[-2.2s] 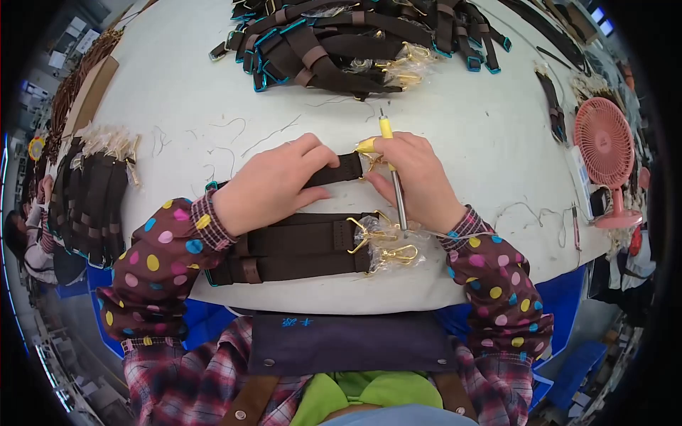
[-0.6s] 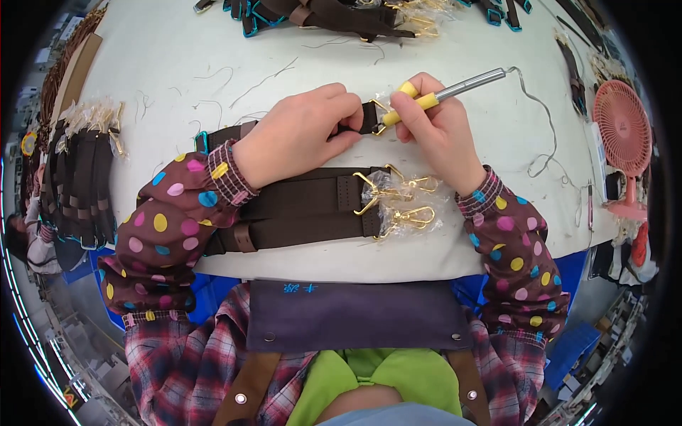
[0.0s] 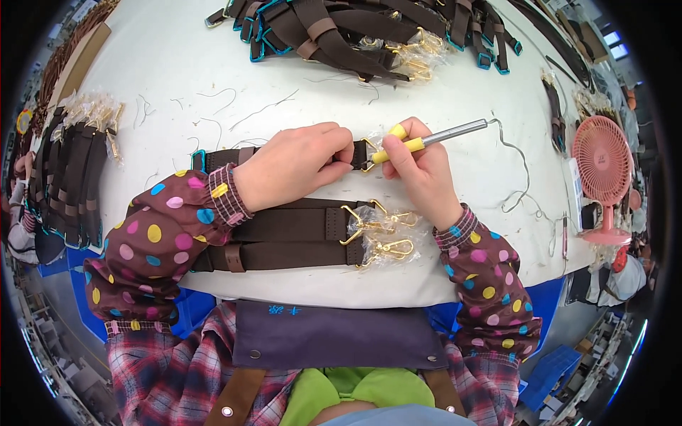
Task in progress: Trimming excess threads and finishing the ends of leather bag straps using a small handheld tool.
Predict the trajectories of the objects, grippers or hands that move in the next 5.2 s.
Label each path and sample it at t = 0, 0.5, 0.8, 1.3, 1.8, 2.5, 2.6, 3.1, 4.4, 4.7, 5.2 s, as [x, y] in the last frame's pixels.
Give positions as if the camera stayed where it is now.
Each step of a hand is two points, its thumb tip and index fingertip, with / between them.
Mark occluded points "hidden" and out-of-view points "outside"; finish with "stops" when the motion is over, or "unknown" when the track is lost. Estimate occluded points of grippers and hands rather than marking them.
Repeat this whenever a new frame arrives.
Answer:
yellow and silver corded thread-burning pen: [428, 141] [425, 142] [426, 140] [420, 145] [418, 147] [416, 147] [416, 148] [418, 146] [416, 147] [413, 150] [408, 149]
left hand: [343, 168]/[337, 158] [345, 172]/[341, 157] [346, 171]/[343, 162] [344, 163]/[338, 152] [346, 161]/[341, 145] [349, 161]/[340, 146] [349, 161]/[339, 146] [347, 160]/[337, 147] stops
right hand: [383, 139]/[388, 146] [380, 141]/[387, 145] [382, 138]/[387, 146] [374, 147]/[386, 149] [370, 150]/[385, 149] [369, 150]/[385, 149] [369, 150]/[385, 149] [370, 148]/[385, 147] [368, 148]/[383, 147] [365, 154]/[380, 149] [360, 154]/[379, 149]

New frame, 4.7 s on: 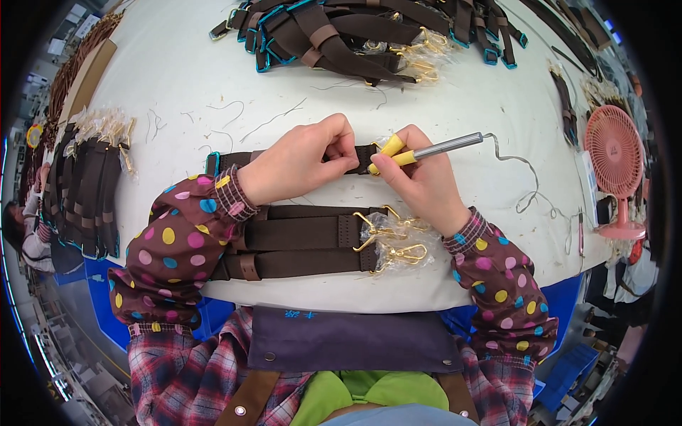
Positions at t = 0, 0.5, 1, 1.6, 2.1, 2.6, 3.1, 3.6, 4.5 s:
yellow and silver corded thread-burning pen: [422, 153] [417, 153] [416, 153] [430, 129] [435, 131] [424, 139] [422, 138] [428, 138] [421, 139]
left hand: [349, 164]/[342, 151] [350, 163]/[341, 152] [352, 163]/[341, 152] [331, 118]/[332, 116] [352, 162]/[351, 146] [352, 146]/[343, 138] [357, 141]/[349, 129] [350, 147]/[344, 133] [350, 146]/[341, 137]
right hand: [373, 160]/[389, 153] [369, 160]/[388, 154] [368, 160]/[387, 154] [381, 128]/[393, 131] [388, 131]/[399, 134] [376, 142]/[393, 138] [374, 142]/[393, 139] [379, 139]/[395, 138] [372, 145]/[391, 140]

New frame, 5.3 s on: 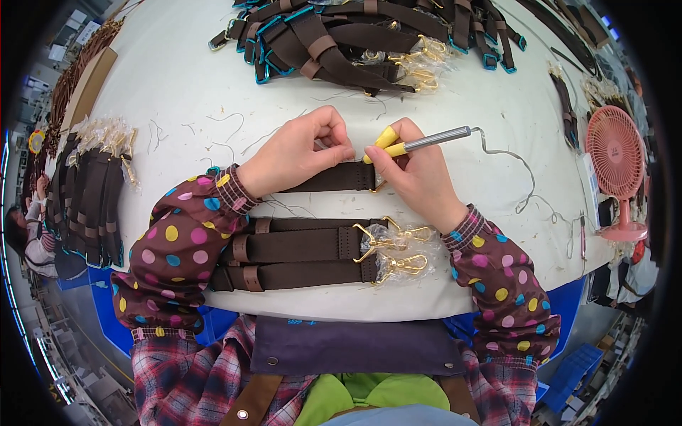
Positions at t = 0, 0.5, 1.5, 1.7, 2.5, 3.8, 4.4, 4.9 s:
yellow and silver corded thread-burning pen: [413, 145] [400, 177] [399, 165] [397, 171] hidden [431, 153] [429, 159] [424, 164]
dark brown strap with gold clasp: [325, 180] [339, 169] [329, 170] [329, 175] hidden [342, 176] [336, 175] [336, 177]
left hand: [351, 152]/[341, 144] [335, 175]/[329, 154] [284, 187]/[294, 175] [303, 183]/[309, 170] unknown
right hand: [369, 151]/[388, 146] [381, 172]/[388, 154] [384, 172]/[389, 149] [383, 173]/[386, 148] [405, 170]/[409, 149] [383, 161]/[393, 159] [382, 167]/[398, 162] [379, 173]/[396, 165]

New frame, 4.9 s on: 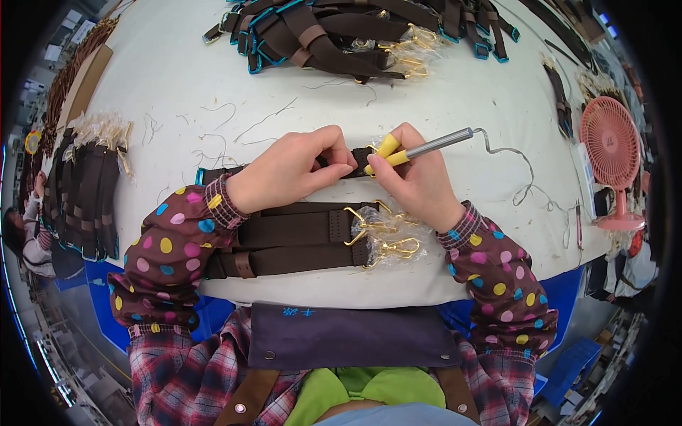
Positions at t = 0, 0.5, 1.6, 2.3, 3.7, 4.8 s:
yellow and silver corded thread-burning pen: [416, 151] [414, 152] hidden [418, 142] [412, 140] [418, 138]
left hand: [346, 170]/[333, 163] [345, 170]/[336, 163] [355, 164]/[355, 156] [354, 143]/[347, 142] [356, 143]/[349, 142] [355, 138]/[347, 134]

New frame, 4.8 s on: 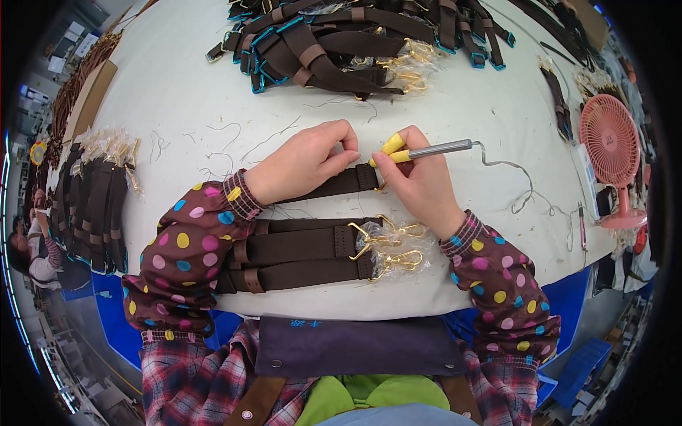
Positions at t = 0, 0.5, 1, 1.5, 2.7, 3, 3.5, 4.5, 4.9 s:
yellow and silver corded thread-burning pen: [418, 152] [414, 152] [400, 176] [413, 165] [415, 166] [426, 175] [438, 174] [461, 171] [443, 148]
dark brown strap with gold clasp: [330, 185] [327, 186] [342, 175] [319, 176] [337, 211] [315, 219] stops
dark brown strap with gold clasp: hidden hidden hidden hidden hidden [374, 68] [374, 68] [348, 80] [304, 86]
left hand: [356, 155]/[349, 151] [354, 154]/[347, 150] [355, 192]/[340, 166] [302, 177]/[297, 165] [336, 207]/[336, 199] [340, 165]/[377, 133] unknown
right hand: [375, 156]/[390, 152] [372, 156]/[386, 152] [377, 170]/[381, 153] [395, 144]/[402, 137] [403, 149]/[407, 138] [411, 157]/[415, 148] [421, 160]/[426, 147] [443, 151]/[447, 137] [435, 136]/[439, 120]

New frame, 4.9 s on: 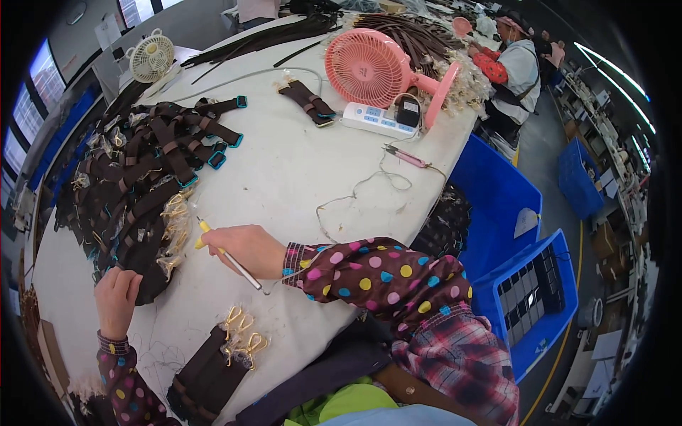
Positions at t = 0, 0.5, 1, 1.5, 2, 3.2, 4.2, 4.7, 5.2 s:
yellow and silver corded thread-burning pen: [229, 257] [205, 284] [219, 282] [225, 283] [233, 274] [225, 276] [239, 275] [242, 293] [235, 285]
dark brown strap with gold clasp: [147, 285] [174, 311] [195, 313] [207, 312] stops
left hand: [138, 280]/[131, 281] [157, 308]/[150, 312] [182, 333]/[179, 313] [205, 327]/[201, 309] [157, 345]/[115, 260] [206, 329]/[205, 302] [225, 319]/[210, 297] [216, 309]/[207, 305] [229, 306]/[218, 295]
right hand: [217, 255]/[209, 245] [186, 294]/[183, 280] [211, 287]/[206, 275] [218, 288]/[210, 278] [223, 277]/[213, 268] [217, 281]/[207, 269] [221, 280]/[210, 266] [236, 299]/[218, 292] [225, 296]/[210, 283]

